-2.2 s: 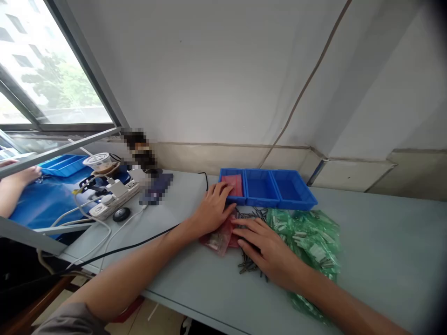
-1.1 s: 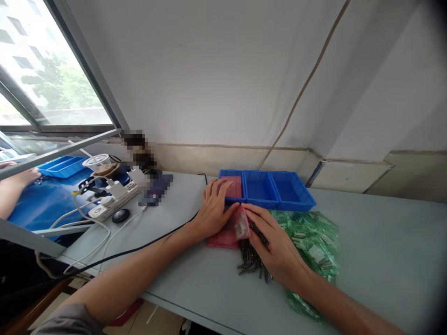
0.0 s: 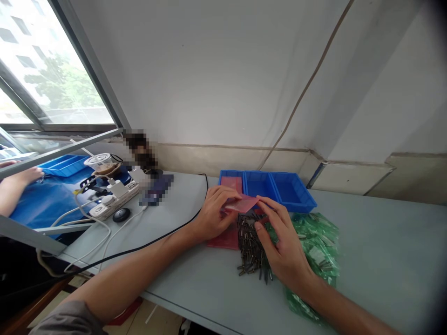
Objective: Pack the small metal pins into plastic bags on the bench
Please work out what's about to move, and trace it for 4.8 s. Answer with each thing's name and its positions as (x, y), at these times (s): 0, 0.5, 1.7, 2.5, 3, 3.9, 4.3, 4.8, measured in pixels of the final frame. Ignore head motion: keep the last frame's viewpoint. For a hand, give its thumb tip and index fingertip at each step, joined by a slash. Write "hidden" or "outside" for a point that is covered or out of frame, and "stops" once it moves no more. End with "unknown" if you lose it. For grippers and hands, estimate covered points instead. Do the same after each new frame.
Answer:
pink plastic bag of pins: (242, 205) (245, 209) (246, 211) (246, 213) (245, 216) stops
left hand: (236, 208)/(240, 199) (234, 211)/(243, 205) (237, 216)/(247, 208) (234, 213)/(246, 210) (234, 212)/(247, 213) stops
right hand: (259, 222)/(254, 200) (256, 222)/(255, 203) (252, 225)/(245, 211) (250, 226)/(242, 212) (247, 229)/(238, 216) (248, 229)/(238, 221) stops

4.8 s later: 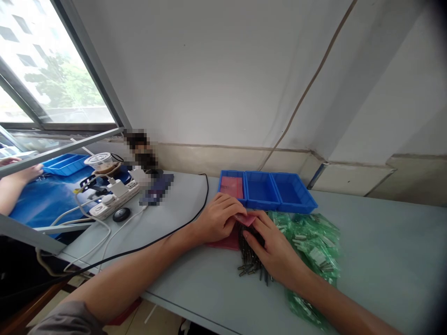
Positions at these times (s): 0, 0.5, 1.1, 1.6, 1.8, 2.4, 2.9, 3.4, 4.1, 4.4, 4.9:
pink plastic bag of pins: (246, 220) (246, 219) (246, 219) (246, 220) (246, 219) (246, 216) (249, 214) (251, 214) (252, 212) (252, 213) (249, 216)
left hand: (233, 213)/(247, 216) (233, 214)/(247, 216) (233, 214)/(247, 216) (234, 215)/(247, 217) (235, 217)/(249, 217) (234, 215)/(250, 209) (236, 210)/(248, 196) (239, 211)/(250, 191) (240, 212)/(250, 191) (240, 212)/(250, 192) (239, 212)/(252, 196)
right hand: (247, 230)/(238, 222) (248, 230)/(239, 223) (247, 230)/(238, 223) (247, 230)/(238, 224) (248, 230)/(238, 222) (251, 227)/(241, 224) (259, 228)/(245, 228) (262, 229)/(245, 231) (261, 228)/(246, 228) (260, 228)/(245, 229) (256, 232)/(242, 234)

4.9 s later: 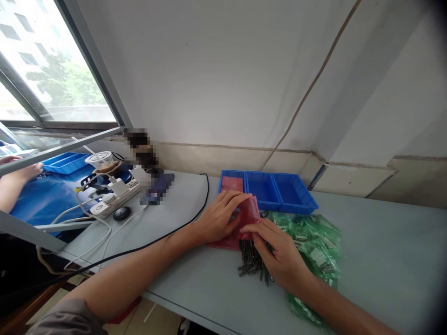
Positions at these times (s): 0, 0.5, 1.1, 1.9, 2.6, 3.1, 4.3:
left hand: (240, 212)/(253, 196) (241, 213)/(253, 195) (245, 215)/(253, 194) (249, 222)/(255, 192) (253, 229)/(258, 198) (241, 215)/(247, 215) (249, 227)/(246, 220)
right hand: (257, 233)/(242, 234) (260, 231)/(245, 233) (262, 230)/(248, 230) (261, 228)/(249, 227) (262, 230)/(250, 230) (258, 224)/(254, 210) (264, 222)/(254, 225)

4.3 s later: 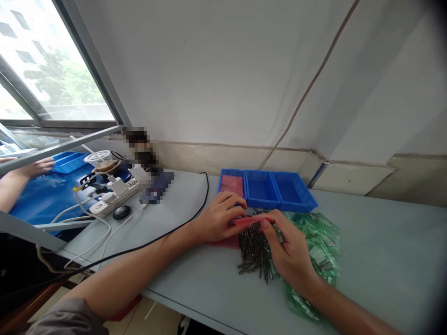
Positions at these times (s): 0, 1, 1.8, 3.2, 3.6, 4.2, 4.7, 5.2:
pink plastic bag of pins: (250, 221) (244, 220) (247, 218) (250, 213) (250, 219) (245, 210) (249, 211) (258, 202)
left hand: (248, 225)/(245, 218) (247, 222)/(245, 219) (248, 221)/(246, 219) (248, 220)/(247, 217) (243, 209)/(240, 217) (240, 196)/(228, 212) (239, 197)/(239, 215) (236, 198)/(249, 213)
right hand: (263, 220)/(254, 223) (257, 222)/(248, 220) (262, 218)/(253, 216) (262, 215)/(253, 216) (264, 214)/(255, 217) (265, 214)/(257, 214) (266, 215)/(258, 213) (269, 209)/(267, 215)

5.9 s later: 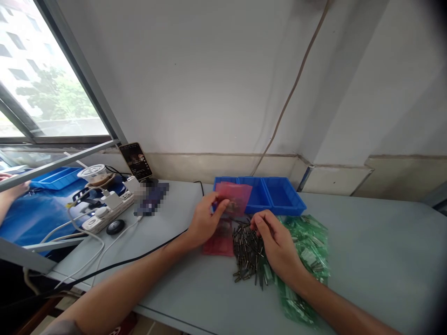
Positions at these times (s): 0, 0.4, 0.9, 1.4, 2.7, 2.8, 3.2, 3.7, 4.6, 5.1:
pink plastic bag of pins: (233, 201) (222, 192) stops
left hand: (226, 200)/(227, 201) (216, 190)/(214, 187) (221, 199)/(221, 189) (222, 200)/(226, 195) (236, 215)/(238, 203) (236, 216)/(235, 204) (234, 220)/(241, 211) (235, 221)/(245, 214) (236, 218)/(236, 222) (236, 220)/(235, 231)
right hand: (256, 217)/(253, 228) (246, 231)/(242, 228) (259, 229)/(247, 221) (259, 227)/(247, 214) (249, 222)/(246, 217) (249, 222)/(247, 221) (249, 222)/(248, 216) (254, 220)/(252, 209) (255, 221)/(252, 220) (257, 221)/(249, 215)

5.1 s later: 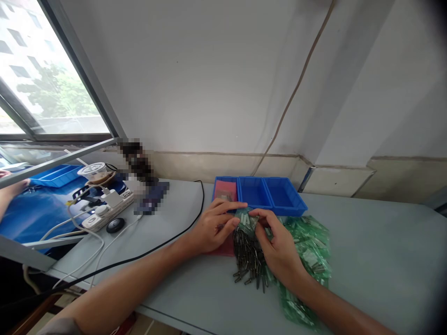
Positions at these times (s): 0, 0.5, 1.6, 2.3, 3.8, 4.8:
small green plastic bag of pins: (245, 221) (246, 214) (243, 221) (239, 222) (256, 199) (256, 199)
left hand: (237, 220)/(236, 231) (233, 220)/(242, 214) (235, 213)/(234, 215) (236, 212)/(232, 216) (237, 225)/(233, 219) (236, 222)/(231, 221)
right hand: (258, 221)/(250, 215) (255, 219)/(252, 219) (255, 220)/(253, 216) (249, 227)/(239, 230) (258, 216)/(273, 195) (255, 217)/(255, 206)

